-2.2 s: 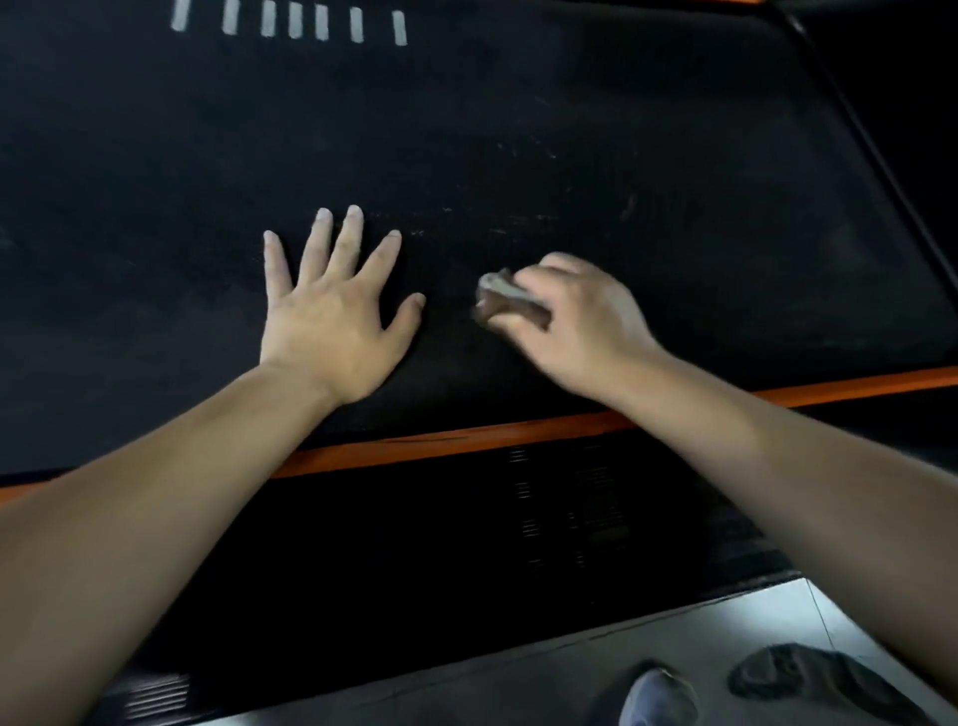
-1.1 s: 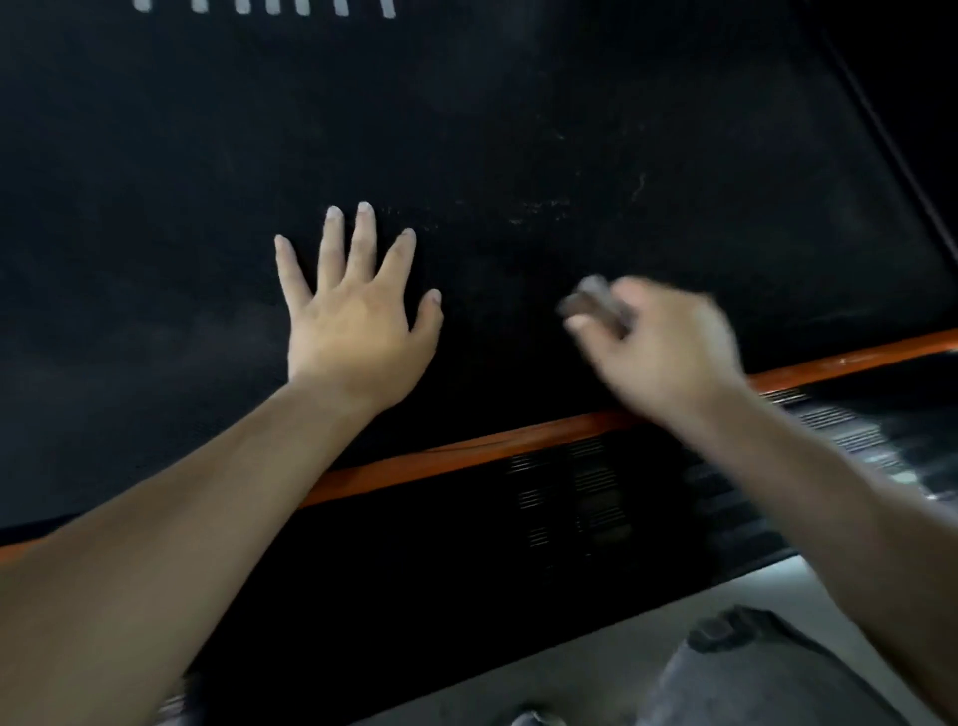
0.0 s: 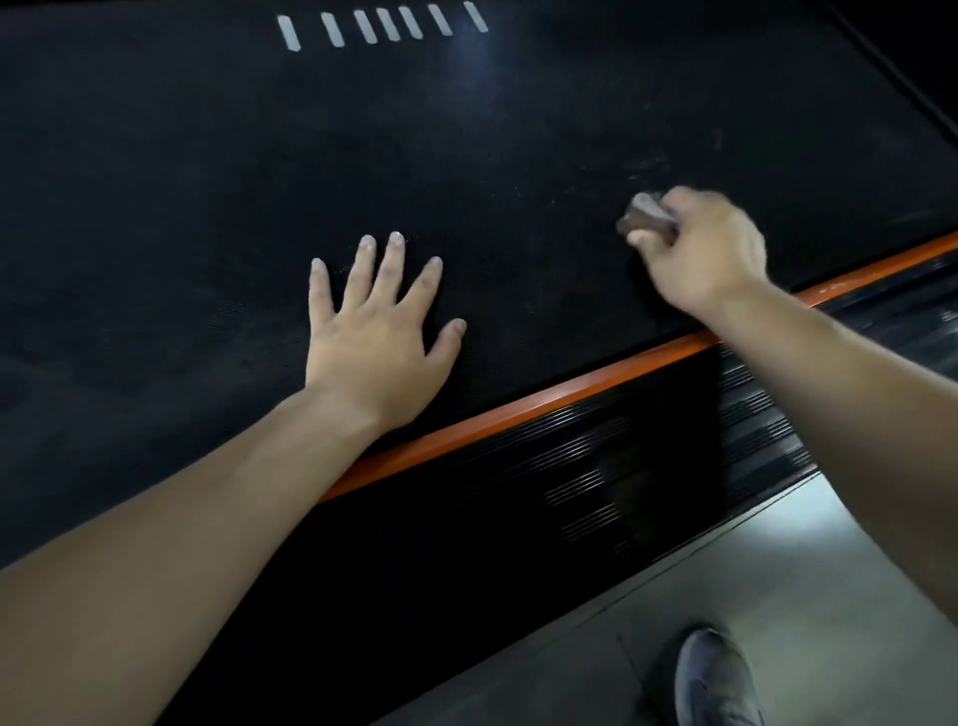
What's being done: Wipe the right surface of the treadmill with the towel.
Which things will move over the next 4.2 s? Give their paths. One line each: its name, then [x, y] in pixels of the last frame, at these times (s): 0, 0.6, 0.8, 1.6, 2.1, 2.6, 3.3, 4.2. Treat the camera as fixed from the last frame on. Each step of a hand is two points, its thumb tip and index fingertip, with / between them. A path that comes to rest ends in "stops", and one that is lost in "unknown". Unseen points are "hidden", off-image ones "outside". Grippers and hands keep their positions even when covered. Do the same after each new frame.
folded brown and grey towel: [648, 222] [580, 290] [549, 290] [358, 303] [143, 396] [152, 352] [124, 424] outside
left hand: [458, 316]/[432, 252] [415, 335]/[394, 265] [378, 339]/[351, 265] [114, 419]/[122, 322] [54, 432]/[61, 340] outside outside outside
right hand: [630, 236]/[654, 230] [569, 297]/[607, 306] [530, 295]/[576, 313] [339, 313]/[378, 320] [133, 419]/[171, 411] [131, 369]/[187, 355] [80, 458]/[177, 436] outside/[25, 395]

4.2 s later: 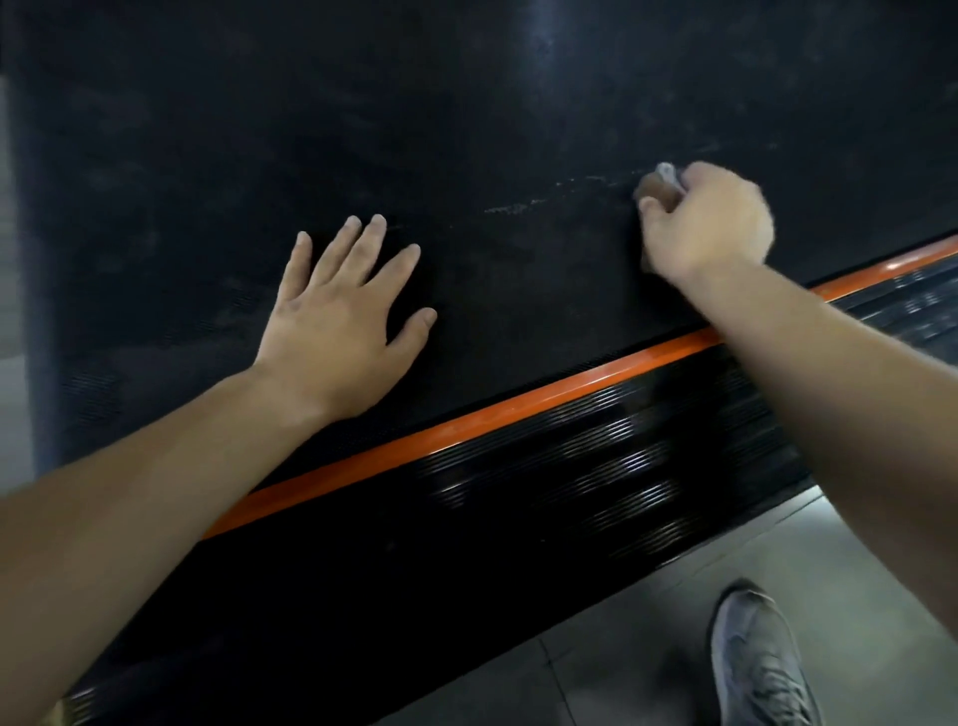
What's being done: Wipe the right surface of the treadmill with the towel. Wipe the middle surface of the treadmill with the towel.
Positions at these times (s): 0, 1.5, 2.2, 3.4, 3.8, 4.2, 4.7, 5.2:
folded brown and grey towel: [660, 192] [388, 287] [457, 232] [201, 421] [287, 370] [43, 445] [36, 348] outside
left hand: [426, 304]/[407, 239] [183, 364]/[171, 292] [145, 374]/[132, 298] [38, 344]/[19, 294] [60, 347]/[15, 298] [19, 345]/[26, 300] outside outside
right hand: [650, 195]/[671, 208] [375, 292]/[406, 297] [444, 245]/[479, 248] [173, 444]/[205, 418] [274, 372]/[320, 402] [11, 448]/[98, 479] outside/[71, 355] outside

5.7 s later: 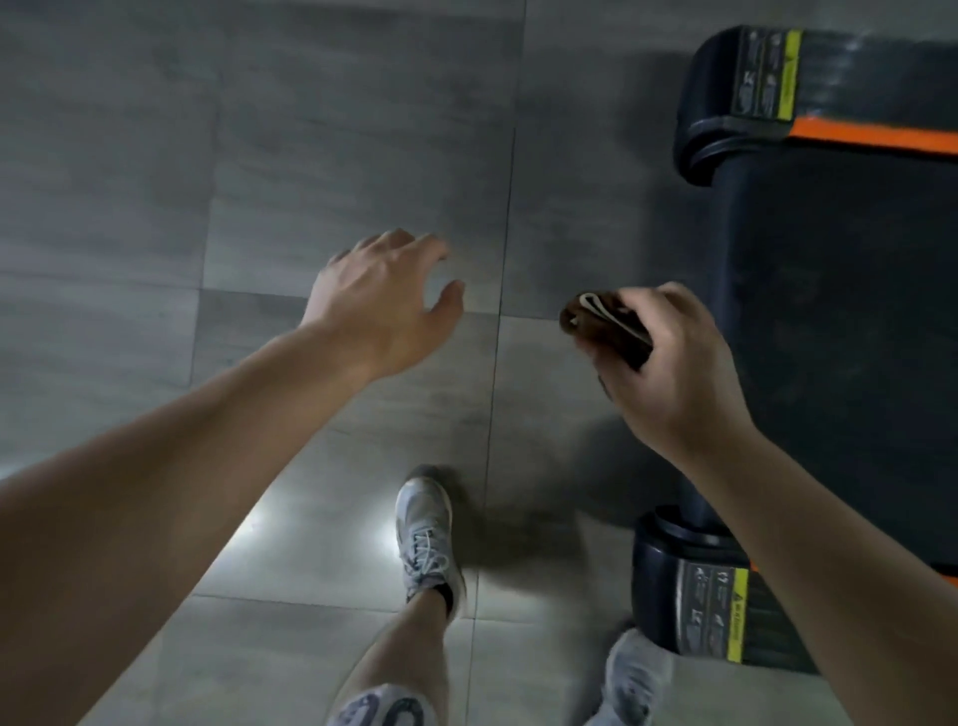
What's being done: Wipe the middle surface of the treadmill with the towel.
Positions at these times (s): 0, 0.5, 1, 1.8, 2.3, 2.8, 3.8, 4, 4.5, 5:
folded brown and grey towel: [603, 325] [637, 79] outside outside outside outside outside outside outside outside
left hand: [460, 275]/[444, 246] [519, 17]/[500, 10] outside outside outside outside outside outside outside outside
right hand: [585, 337]/[611, 311] [619, 84]/[639, 77] outside outside outside outside outside outside outside outside

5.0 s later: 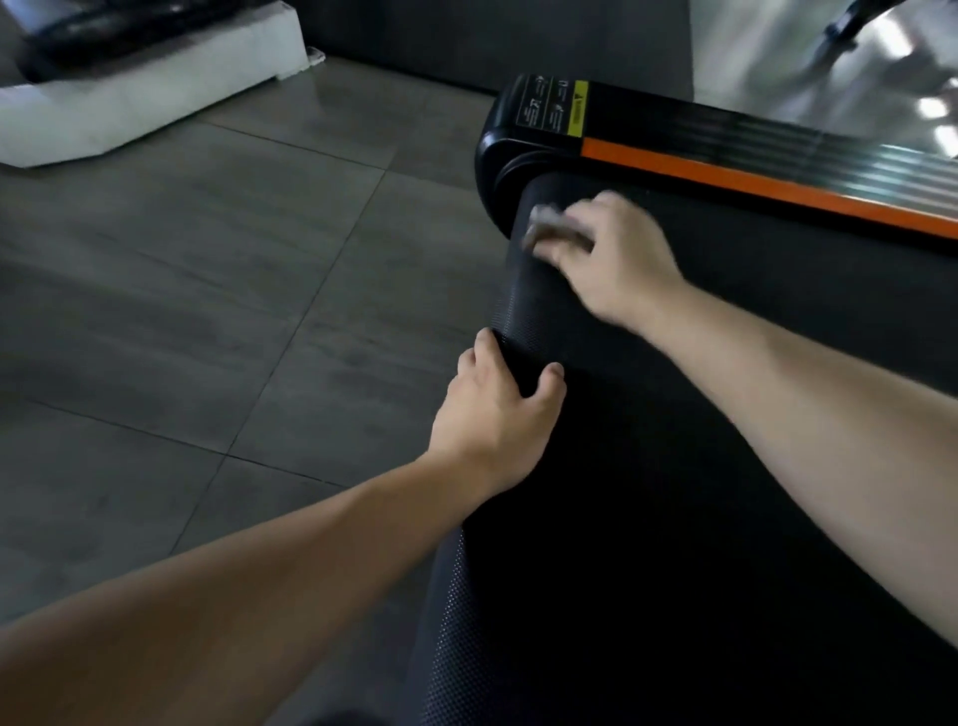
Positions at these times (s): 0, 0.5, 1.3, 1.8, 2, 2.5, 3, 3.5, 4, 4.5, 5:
folded brown and grey towel: [555, 231] [567, 269] [652, 192] [629, 254] [596, 341] [556, 270] [494, 230] [485, 260] [523, 171] [514, 258] [523, 437]
left hand: [558, 362]/[509, 349] [562, 361]/[503, 345] [574, 361]/[516, 351] [565, 360]/[506, 341] [535, 407]/[479, 352] [533, 481]/[476, 395] [537, 429]/[494, 377] [536, 429]/[494, 384] [537, 429]/[499, 387] [523, 449]/[492, 401] [487, 449]/[482, 436]
right hand: [537, 246]/[562, 246] [551, 298]/[576, 292] [634, 199]/[648, 205] [610, 265]/[629, 270] [582, 362]/[611, 358] [531, 287]/[562, 287] [482, 254]/[501, 242] [478, 291]/[493, 276] [514, 186]/[535, 170] [493, 275]/[517, 259] [502, 473]/[533, 452]

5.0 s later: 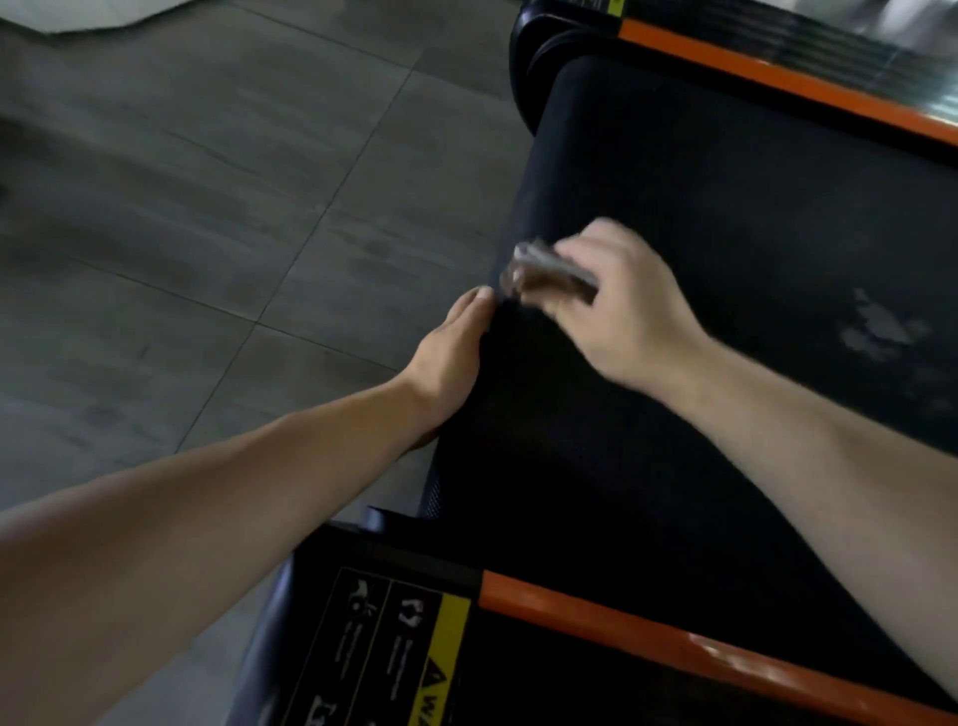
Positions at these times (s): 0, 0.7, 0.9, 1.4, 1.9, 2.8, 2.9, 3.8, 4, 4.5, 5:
folded brown and grey towel: [543, 272] [638, 243] [627, 365] [685, 221] [686, 171] [589, 266] [550, 324] [523, 446] [515, 340] [549, 471] [635, 385]
left hand: [511, 280]/[501, 297] [518, 289]/[504, 303] [552, 298]/[499, 310] [577, 318]/[520, 251] [568, 322]/[516, 255] [508, 345]/[504, 347] [492, 342]/[501, 344] [502, 281]/[526, 314] [513, 286]/[533, 339] [507, 282]/[530, 320] [520, 276]/[493, 258]
right hand: [523, 301]/[551, 292] [613, 260]/[641, 264] [606, 396]/[632, 382] [663, 241]/[685, 238] [672, 182]/[691, 183] [570, 287]/[597, 277] [536, 346]/[563, 327] [507, 473]/[527, 445] [494, 368]/[521, 349] [535, 497]/[526, 457] [618, 399]/[655, 393]

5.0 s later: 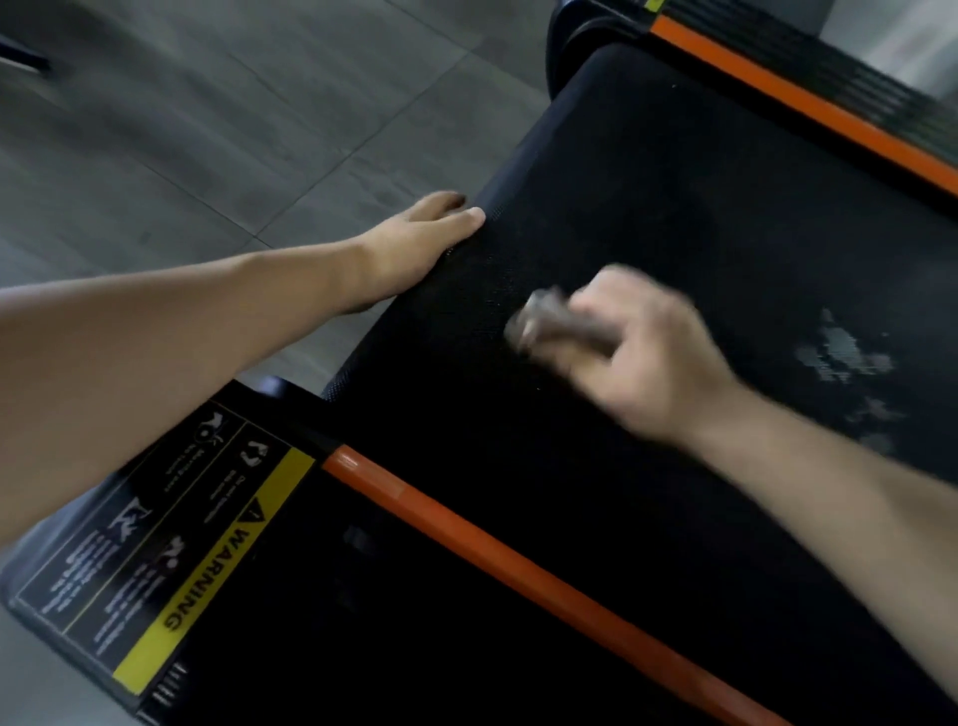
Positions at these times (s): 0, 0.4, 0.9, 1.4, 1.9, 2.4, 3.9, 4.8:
folded brown and grey towel: [557, 326] [655, 227] [728, 102] [708, 106] [773, 103] [752, 131] [737, 208] [682, 347]
left hand: [483, 212]/[471, 201] [560, 214]/[556, 184] [623, 229]/[610, 174] [625, 228]/[610, 173] [628, 233]/[611, 181] [642, 241]/[633, 192] [630, 244]/[626, 196] [613, 248]/[620, 207]
right hand: [535, 333]/[578, 342] [634, 238]/[666, 251] [707, 106]/[721, 123] [683, 122]/[702, 139] [763, 104]/[774, 120] [737, 132]/[753, 151] [727, 213]/[746, 233] [653, 354]/[703, 377]

